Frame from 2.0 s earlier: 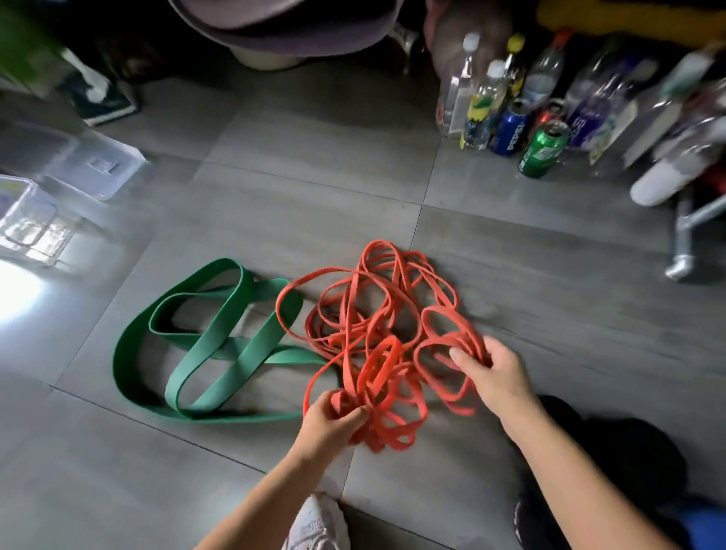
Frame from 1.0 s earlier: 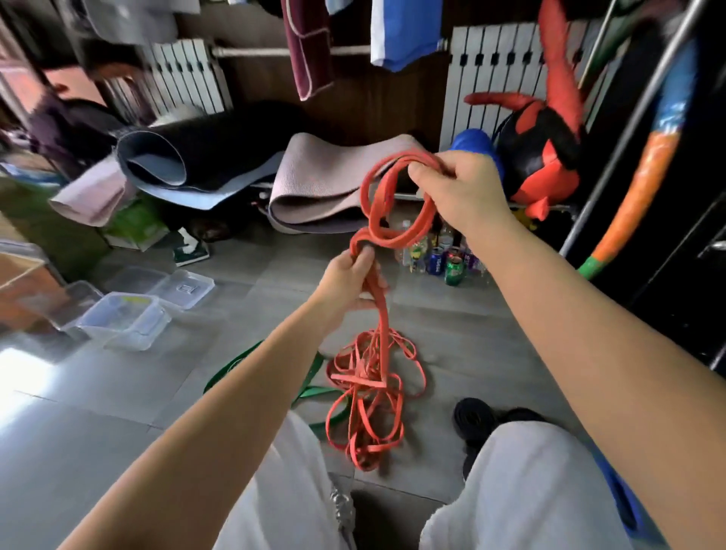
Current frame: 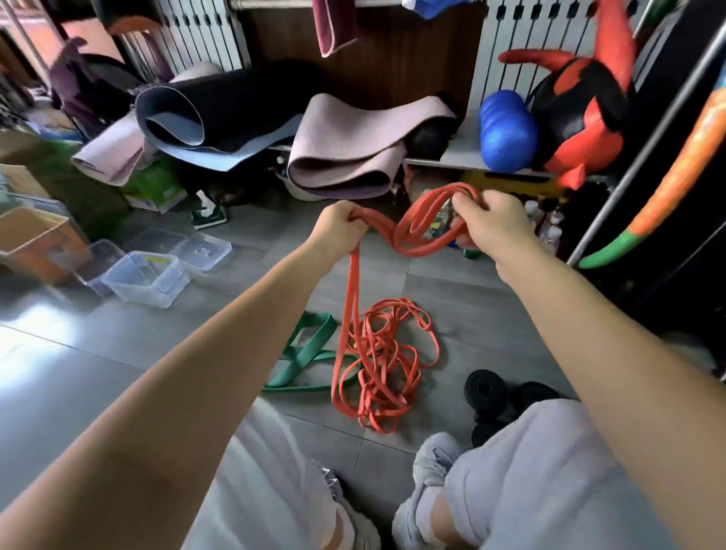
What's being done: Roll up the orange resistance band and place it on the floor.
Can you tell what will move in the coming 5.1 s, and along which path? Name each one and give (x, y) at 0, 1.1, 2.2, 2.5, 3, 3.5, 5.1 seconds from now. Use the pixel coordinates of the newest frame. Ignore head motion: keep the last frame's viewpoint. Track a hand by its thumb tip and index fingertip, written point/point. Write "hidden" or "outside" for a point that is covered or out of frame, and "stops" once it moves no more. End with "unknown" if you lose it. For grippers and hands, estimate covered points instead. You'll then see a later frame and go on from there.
orange resistance band: (397, 232) (417, 327) (440, 258) (433, 222) (428, 202) (416, 230) hidden
tangled orange resistance band: (386, 363) (380, 352) (388, 330) (381, 310) (388, 376) stops
left hand: (355, 227)/(366, 227) (402, 377)/(397, 389) (389, 322)/(380, 317) (376, 237)/(375, 238) (410, 194)/(412, 199) (403, 155)/(413, 151) unknown
right hand: (454, 191)/(454, 211) (425, 328)/(427, 327) (435, 253)/(440, 252) (440, 223)/(445, 224) (438, 195)/(435, 196) (447, 206)/(484, 211) unknown

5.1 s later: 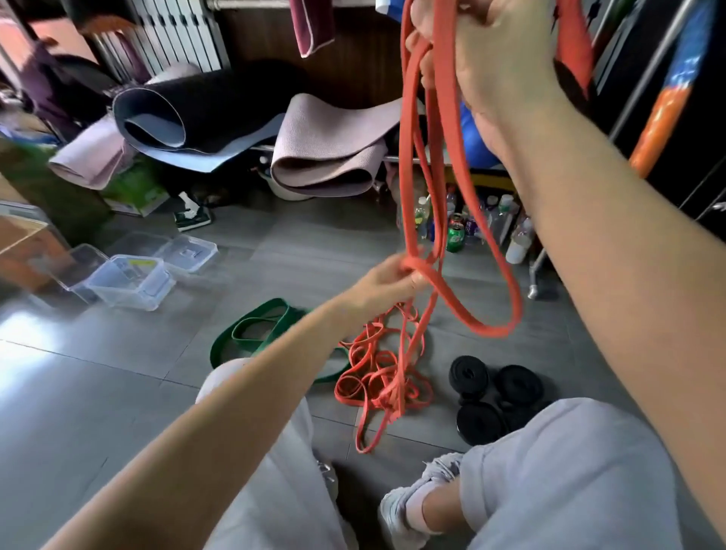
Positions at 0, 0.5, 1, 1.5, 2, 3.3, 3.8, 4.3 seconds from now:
orange resistance band: hidden hidden (455, 225) (437, 289) (468, 244) hidden hidden hidden
tangled orange resistance band: (380, 374) (383, 365) (388, 352) (383, 337) (379, 318) hidden hidden hidden

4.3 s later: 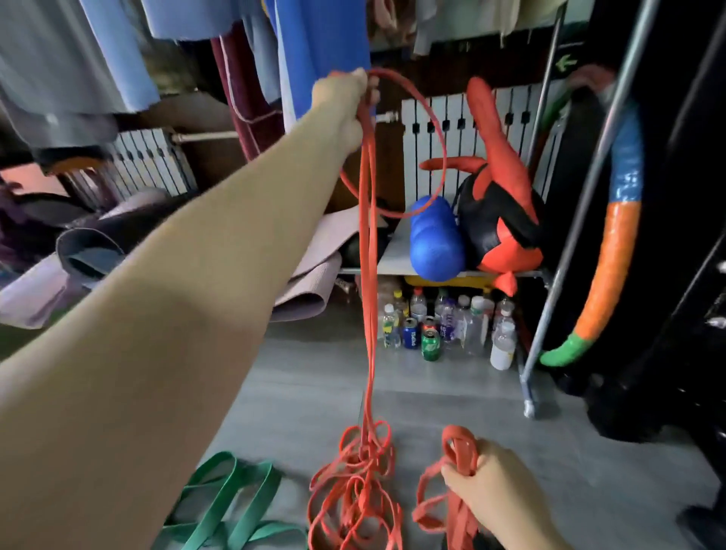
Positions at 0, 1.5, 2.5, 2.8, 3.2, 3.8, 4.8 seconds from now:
orange resistance band: hidden (404, 453) outside outside outside outside (299, 537)

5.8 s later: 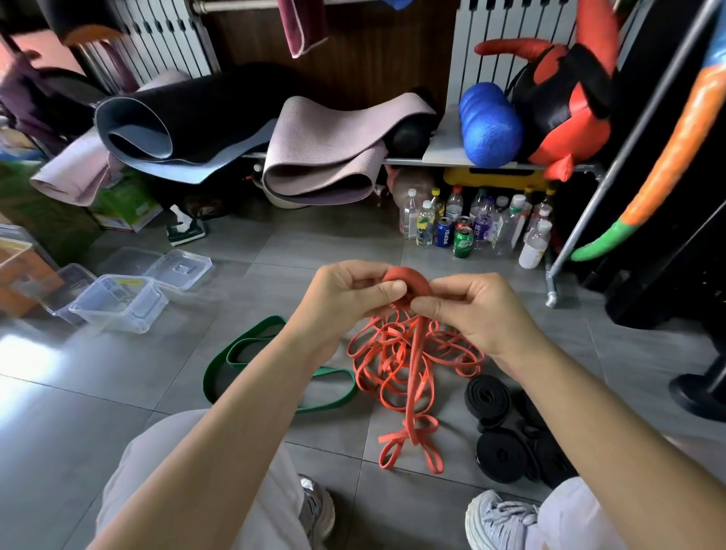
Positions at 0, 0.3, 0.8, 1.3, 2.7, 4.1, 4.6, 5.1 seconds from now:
orange resistance band: (408, 289) (413, 284) (421, 290) (432, 270) (427, 269) (442, 310) (428, 265) (438, 300)
left hand: (403, 289)/(409, 280) (412, 281)/(416, 274) (408, 285)/(416, 276) (416, 273)/(425, 265) (410, 266)/(417, 255) (422, 306)/(450, 274) (413, 270)/(412, 236) (416, 291)/(444, 268)
right hand: (408, 308)/(405, 288) (416, 306)/(415, 287) (425, 304)/(424, 286) (436, 285)/(432, 268) (435, 293)/(440, 276) (441, 314)/(433, 301) (446, 282)/(448, 267) (443, 298)/(446, 279)

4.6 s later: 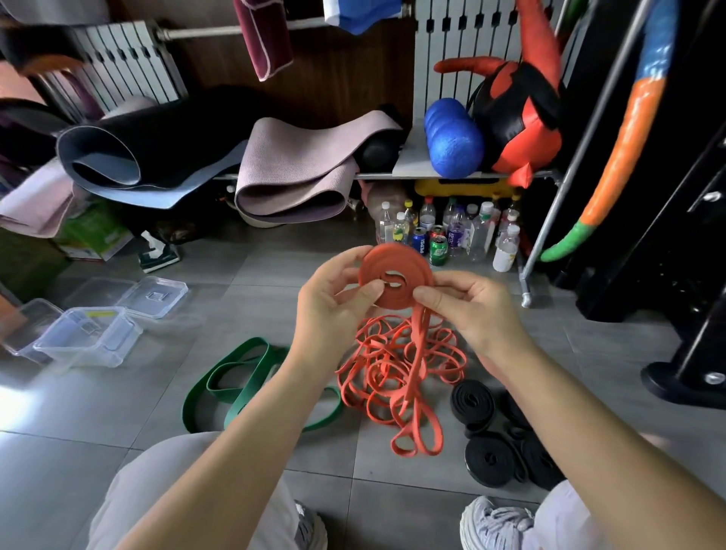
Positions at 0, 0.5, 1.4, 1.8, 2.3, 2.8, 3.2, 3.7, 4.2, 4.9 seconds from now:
orange resistance band: (395, 278) (407, 312) (406, 325) (374, 272) (348, 322) (325, 323) (302, 369) (325, 342) (346, 348) (331, 350)
left hand: (380, 284)/(377, 251) (385, 304)/(411, 280) (389, 319)/(416, 287) (357, 275)/(360, 232) (334, 316)/(356, 285) (310, 319)/(323, 285) (289, 356)/(318, 324) (314, 341)/(324, 304) (334, 346)/(355, 308) (314, 351)/(333, 314)
right hand: (413, 293)/(413, 279) (413, 309)/(413, 291) (409, 322)/(404, 304) (424, 365)/(425, 319) (434, 318)/(436, 316) (439, 299)/(438, 302) (507, 252)/(496, 262) (464, 350)/(467, 347) (401, 379)/(391, 377) (412, 375)/(403, 361)

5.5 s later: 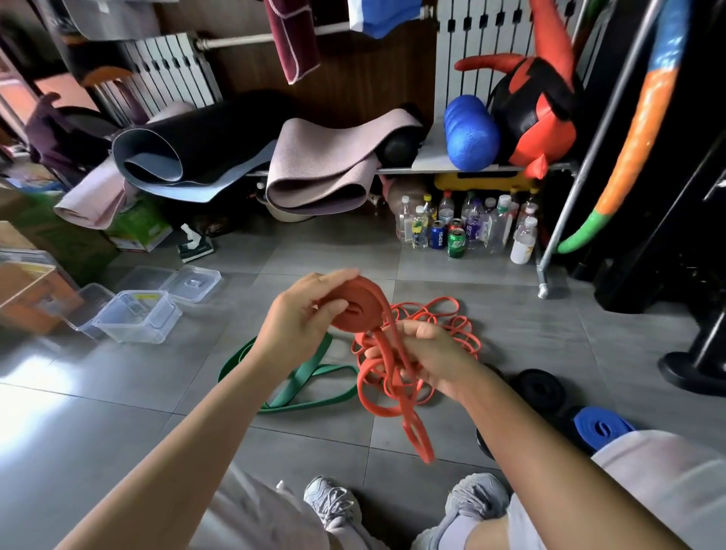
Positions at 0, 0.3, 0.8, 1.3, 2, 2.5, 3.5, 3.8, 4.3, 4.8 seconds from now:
orange resistance band: (357, 305) (347, 311) (336, 300) (325, 288) (355, 287) (374, 304) (383, 283) (388, 324) (394, 294) (399, 321)
left hand: (341, 305)/(357, 269) (335, 308)/(348, 277) (322, 301)/(332, 266) (311, 287)/(320, 252) (345, 283)/(363, 243) (361, 299)/(365, 281) (368, 290)/(373, 275) (378, 314)/(414, 271) (376, 290)/(383, 250) (386, 310)/(427, 276)
right hand: (377, 336)/(368, 340) (358, 383)/(346, 401) (336, 423)/(357, 437) (418, 348)/(427, 331) (388, 299)/(390, 283) (394, 315)/(389, 294) (403, 299)/(403, 281) (395, 321)/(387, 303) (416, 311)/(413, 290) (408, 311)/(403, 296)

